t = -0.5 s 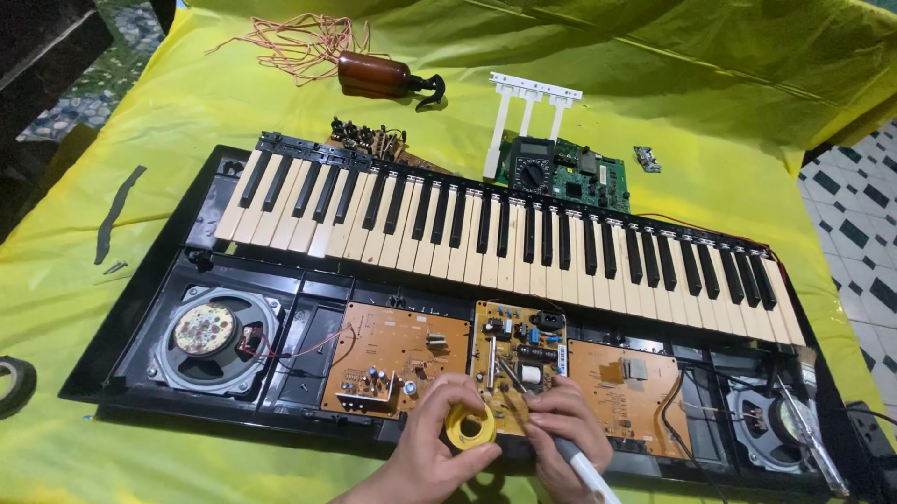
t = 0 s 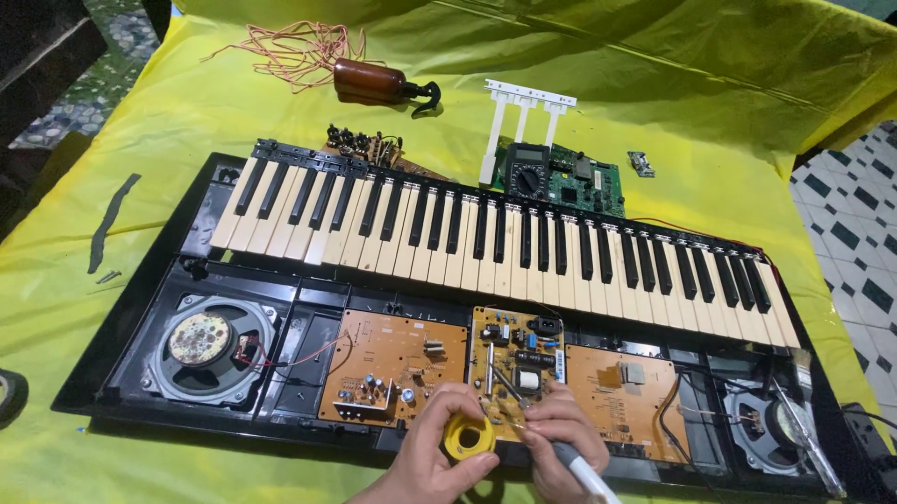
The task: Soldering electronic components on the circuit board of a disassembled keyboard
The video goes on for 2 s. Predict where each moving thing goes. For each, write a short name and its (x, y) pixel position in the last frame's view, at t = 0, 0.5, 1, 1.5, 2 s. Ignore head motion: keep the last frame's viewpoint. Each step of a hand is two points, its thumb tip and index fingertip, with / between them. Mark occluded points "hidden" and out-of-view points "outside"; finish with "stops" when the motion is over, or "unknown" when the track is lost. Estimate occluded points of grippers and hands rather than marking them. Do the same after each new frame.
yellow solder wire spool: (468, 435) (428, 410) (482, 429) (480, 434) (469, 423)
gray and white soldering iron: (568, 455) (572, 434) (574, 447) (573, 454) (581, 449)
left hand: (491, 454)/(478, 422) (450, 434)/(441, 388) (507, 455)/(491, 413) (503, 465)/(488, 423) (490, 453)/(473, 417)
right hand: (526, 431)/(529, 431) (530, 417)/(535, 405) (522, 421)/(523, 409) (515, 424)/(520, 421) (527, 422)/(535, 423)

